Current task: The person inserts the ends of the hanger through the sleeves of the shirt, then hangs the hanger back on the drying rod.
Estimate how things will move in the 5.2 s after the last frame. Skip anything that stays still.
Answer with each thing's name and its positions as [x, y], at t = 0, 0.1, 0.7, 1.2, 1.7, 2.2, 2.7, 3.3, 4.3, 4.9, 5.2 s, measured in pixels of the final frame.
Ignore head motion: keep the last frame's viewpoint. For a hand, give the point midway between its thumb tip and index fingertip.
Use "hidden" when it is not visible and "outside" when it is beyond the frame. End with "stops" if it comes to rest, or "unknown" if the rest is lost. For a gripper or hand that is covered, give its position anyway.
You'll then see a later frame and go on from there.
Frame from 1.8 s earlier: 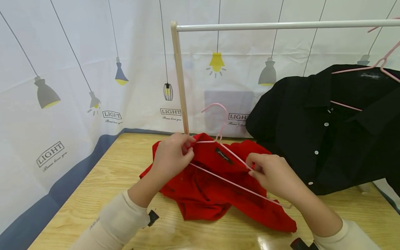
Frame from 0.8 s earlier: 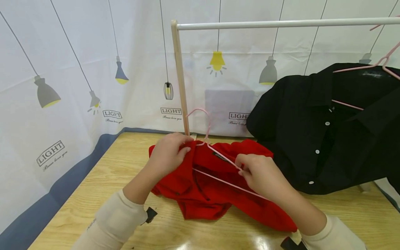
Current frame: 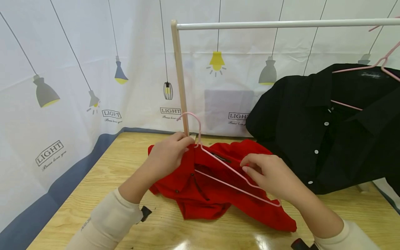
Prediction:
red collared shirt: [214, 183] [214, 183] [215, 183] [217, 179] [219, 173] [218, 174] [217, 175] [218, 182] stops
pink wire hanger: [199, 146] [199, 146] [201, 144] [198, 138] [190, 128] [193, 133] [191, 132] [204, 140] [200, 139] [207, 146] [212, 147]
left hand: [192, 146] [192, 146] [195, 142] [191, 136] [184, 132] [184, 136] [182, 138] [194, 147] [192, 145] [196, 148] [199, 149]
right hand: [241, 169] [245, 168] [254, 174] [267, 157] [284, 138] [284, 140] [271, 149] [237, 160] [241, 151] [237, 150] [229, 151]

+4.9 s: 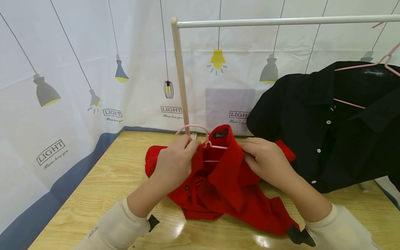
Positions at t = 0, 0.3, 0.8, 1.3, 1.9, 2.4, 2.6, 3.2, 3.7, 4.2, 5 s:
pink wire hanger: [208, 145] [212, 146] [187, 138] [173, 133] [194, 138] [209, 140] [218, 136] [214, 138] [208, 138] [210, 135] [228, 130]
left hand: [196, 147] [200, 148] [181, 140] [168, 135] [187, 141] [195, 146] [190, 145] [183, 144] [182, 143] [183, 141] [195, 131]
right hand: [238, 149] [230, 150] [255, 154] [274, 148] [244, 153] [241, 149] [248, 147] [254, 155] [257, 160] [260, 156] [269, 159]

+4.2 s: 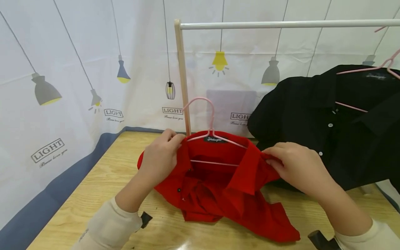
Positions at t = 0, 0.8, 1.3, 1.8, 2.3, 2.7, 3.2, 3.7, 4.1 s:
red collared shirt: [217, 185] [223, 182] [225, 181] [233, 178] [238, 177] [242, 174] [248, 169] [253, 158] [257, 149]
pink wire hanger: [211, 135] [230, 131] [237, 131] [250, 127] [264, 123] [273, 118] [281, 107] [289, 88] [290, 72]
left hand: [184, 141] [196, 132] [204, 131] [203, 131] [193, 127] [184, 112] [182, 98] [189, 100] [190, 101]
right hand: [262, 157] [271, 161] [277, 160] [288, 158] [297, 155] [306, 155] [314, 147] [325, 128] [333, 110]

